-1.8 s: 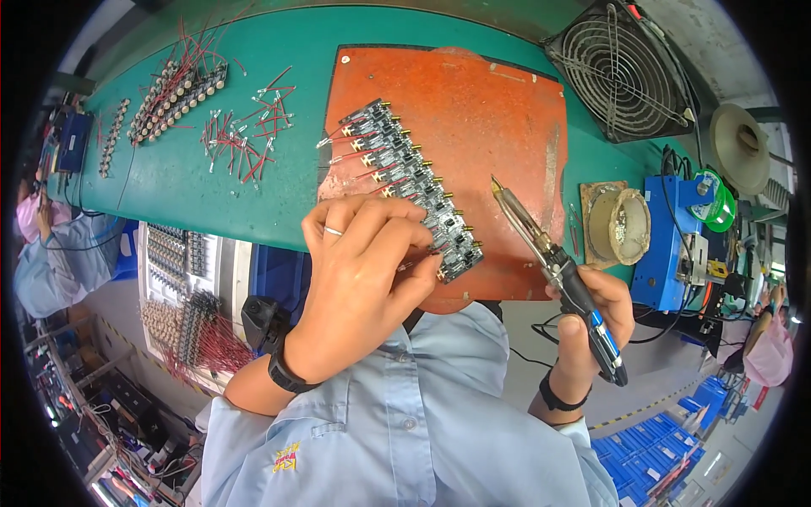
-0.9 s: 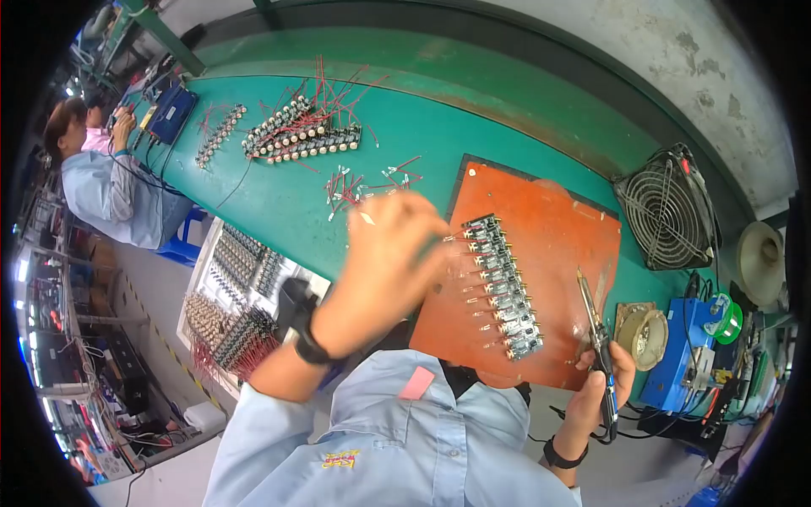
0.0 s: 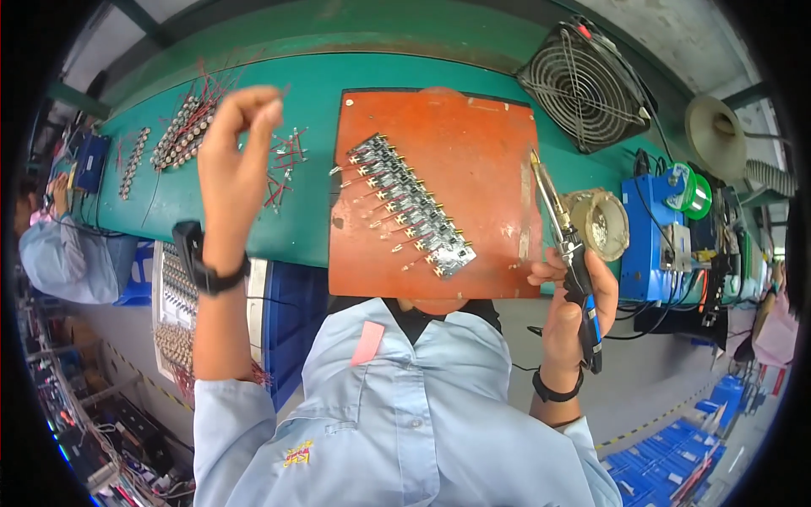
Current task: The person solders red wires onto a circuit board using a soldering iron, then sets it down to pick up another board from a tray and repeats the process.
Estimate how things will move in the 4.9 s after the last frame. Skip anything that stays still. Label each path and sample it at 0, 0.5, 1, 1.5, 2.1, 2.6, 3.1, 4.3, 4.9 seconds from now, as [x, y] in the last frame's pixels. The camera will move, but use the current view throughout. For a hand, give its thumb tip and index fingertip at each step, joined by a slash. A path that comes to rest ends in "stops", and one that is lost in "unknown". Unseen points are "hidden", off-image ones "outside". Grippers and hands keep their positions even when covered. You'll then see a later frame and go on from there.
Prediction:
soldering iron with blue and black handle: [573, 256] [518, 263] [513, 262] [533, 259] [523, 258] [564, 296] [542, 325] [545, 321] [548, 320]
short red wire with LED: [284, 93] [470, 311] [463, 312] [470, 303] [470, 307] [445, 269] [448, 270] hidden [451, 269]
left hand: [275, 111]/[277, 111] [453, 312]/[453, 305] [460, 321]/[457, 308] [454, 307]/[453, 300] [453, 310]/[452, 303] [430, 274]/[430, 271] [430, 276]/[427, 273] unknown
right hand: [573, 316]/[585, 247] [490, 319]/[514, 261] [483, 309]/[505, 270] [505, 303]/[528, 257] [509, 300]/[529, 250] [573, 341]/[586, 279] [528, 359]/[552, 309] [535, 364]/[560, 308] [538, 359]/[562, 307]

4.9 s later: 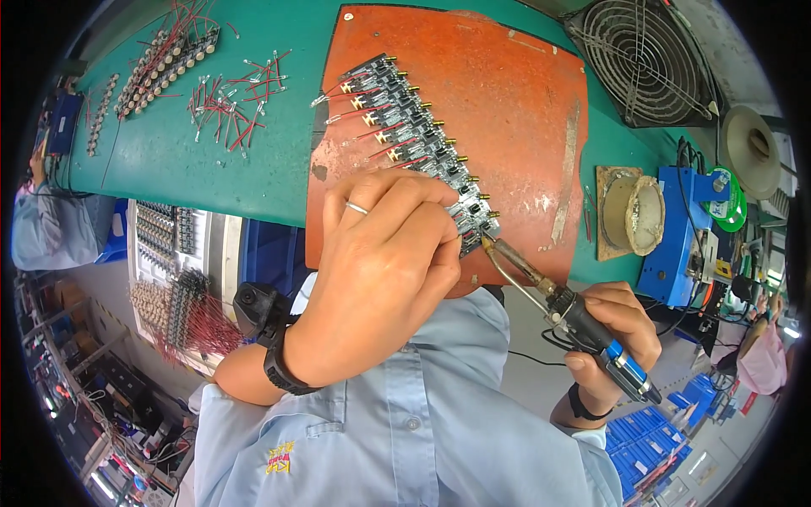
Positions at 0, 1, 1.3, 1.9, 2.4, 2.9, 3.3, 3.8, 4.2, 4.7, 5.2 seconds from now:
soldering iron with blue and black handle: [574, 317] [601, 235] [598, 224] [593, 221] [606, 212] [619, 213] [619, 213] [616, 213] [621, 227] [542, 202] [498, 215]
circuit board strip with red wires: [419, 151] [415, 152] [415, 152] outside outside stops
circuit board strip: hidden hidden hidden hidden hidden [185, 230] [190, 214] [182, 240] [374, 157] [469, 179] [454, 177]
short red wire with LED: [463, 234] [416, 236] [416, 231] hidden hidden hidden hidden hidden hidden hidden hidden
short red wire: hidden hidden hidden hidden hidden hidden hidden hidden hidden [251, 132] [267, 124]
left hand: [439, 245]/[437, 244] [325, 96]/[312, 78] [360, 102]/[341, 59] outside outside [148, 246]/[145, 247] [202, 216]/[190, 214] [200, 275]/[183, 251] [386, 224]/[350, 154] [252, 166]/[241, 164] [254, 144]/[250, 138]
right hand: [556, 361]/[593, 304] [594, 258]/[613, 213] [591, 253]/[605, 210] [582, 243]/[597, 204] [604, 236]/[618, 201] [594, 239]/[616, 190] [609, 221]/[621, 180] [618, 242]/[629, 208] [620, 259]/[637, 217] [496, 244]/[552, 178] [465, 265]/[487, 200]

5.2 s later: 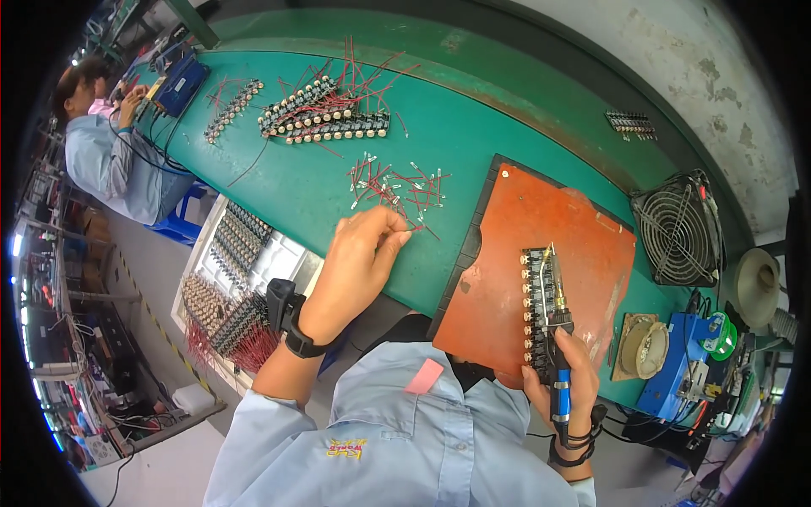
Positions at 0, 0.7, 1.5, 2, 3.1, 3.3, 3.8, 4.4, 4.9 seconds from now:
soldering iron with blue and black handle: [559, 340] [593, 356] [581, 377] [616, 375] [624, 342] [618, 352] [617, 353] [613, 366] [636, 394]
circuit board strip: [540, 311] [549, 323] [548, 330] [542, 319] stops
short red wire: [423, 228] [519, 348] [545, 397] [532, 385] [531, 362] [567, 364] [569, 368] [573, 370] [616, 301]
left hand: [403, 236]/[400, 229] [500, 353]/[504, 347] [529, 392]/[525, 390] [523, 380]/[514, 376] [518, 363]/[512, 357] [553, 366]/[550, 359] [555, 373]/[550, 371] [560, 375]/[554, 371] [601, 305]/[606, 297]
right hand: [526, 369]/[557, 330] [556, 387]/[592, 350] [552, 398]/[586, 375] [592, 375]/[620, 367] [596, 353]/[625, 332] [582, 373]/[620, 349] [582, 379]/[621, 351] [581, 389]/[616, 366] [615, 404]/[640, 386]

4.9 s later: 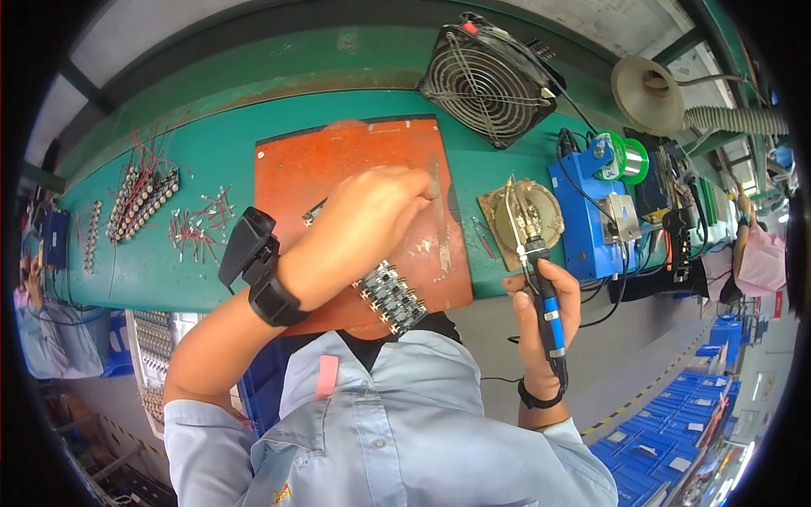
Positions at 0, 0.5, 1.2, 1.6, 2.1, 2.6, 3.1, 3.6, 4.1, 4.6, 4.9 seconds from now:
soldering iron with blue and black handle: [539, 273] [578, 286] [577, 290] [569, 289] [537, 282] [440, 251] [438, 249] [402, 232] [413, 233] [404, 236] [396, 243]
short red wire: [433, 194] [412, 196] stops
short red wire with LED: hidden hidden hidden hidden hidden [247, 246] [276, 258] [359, 282] [363, 290] [359, 294] [360, 299]
left hand: [419, 208]/[420, 196] [477, 238]/[480, 232] [474, 233]/[472, 231] [418, 177]/[415, 175] [344, 159]/[340, 151] [238, 254]/[236, 248] [263, 267]/[261, 264] [343, 290]/[344, 280] [355, 293]/[350, 295] [358, 295]/[350, 300] [362, 300]/[353, 305]
right hand: [518, 297]/[540, 262] [556, 304]/[581, 279] [559, 305]/[582, 278] [549, 309]/[571, 280] [521, 309]/[545, 267] [435, 294]/[450, 236] [428, 288]/[443, 235] [391, 287]/[400, 227] [396, 286]/[403, 233] [390, 290]/[396, 237] [382, 300]/[390, 243]

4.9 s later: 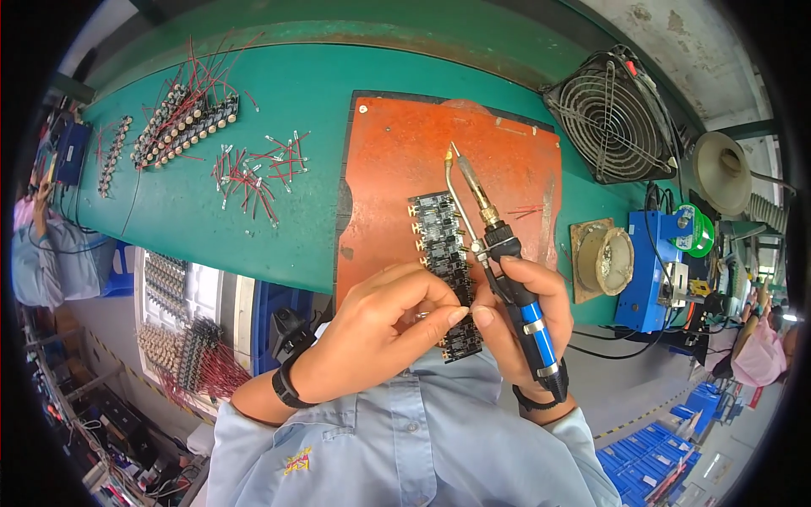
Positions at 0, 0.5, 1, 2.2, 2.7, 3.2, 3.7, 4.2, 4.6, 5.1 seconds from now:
soldering iron with blue and black handle: [507, 261] [564, 250] [578, 264] [544, 291] [517, 294] [514, 291] [538, 289] [561, 282] [560, 274] [551, 297]
circuit board strip: [447, 270] [447, 270] [447, 270] [446, 277] [446, 278] [446, 277] [447, 277] [447, 287] stops
short red wire with LED: [454, 311] [414, 203] [419, 218] [424, 216] [424, 216] [424, 215] [424, 214] [409, 218] [409, 218] hidden
left hand: [457, 313]/[443, 314] [400, 215]/[395, 217] [406, 229]/[392, 232] [407, 228]/[386, 228] [407, 226]/[387, 227] unknown
right hand: [474, 315]/[503, 260] [534, 294]/[578, 238] [571, 317]/[598, 258] [532, 343]/[566, 286] [506, 342]/[536, 290] [504, 339]/[532, 285] [519, 343]/[551, 284] [555, 333]/[579, 276] [557, 312]/[573, 261] [531, 319]/[557, 275]

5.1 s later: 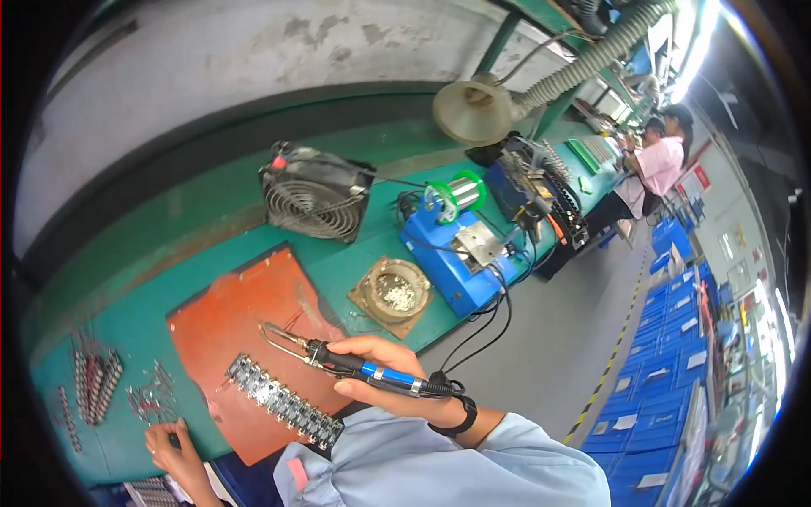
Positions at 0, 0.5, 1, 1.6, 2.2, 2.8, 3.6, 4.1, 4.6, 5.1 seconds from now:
soldering iron with blue and black handle: [340, 363] [436, 324] [435, 318] [413, 303] [396, 335] [414, 333] [379, 366] [377, 362] [375, 365] [377, 358]
left hand: [176, 428]/[173, 435] [169, 422]/[167, 429] [172, 426]/[174, 432] [176, 433]/[175, 435] [398, 366]/[405, 351] [432, 358]/[425, 349] [392, 386]/[390, 371] [390, 390]/[388, 370] [389, 392]/[385, 372] [391, 385]/[389, 368]
right hand: [339, 386]/[331, 346] [429, 342]/[426, 307] [441, 328]/[437, 300] [440, 313]/[420, 288] [407, 378]/[405, 318] [420, 403]/[422, 329] [618, 210]/[605, 199] [597, 171]/[592, 170] [589, 172]/[586, 175] [588, 173]/[583, 175]

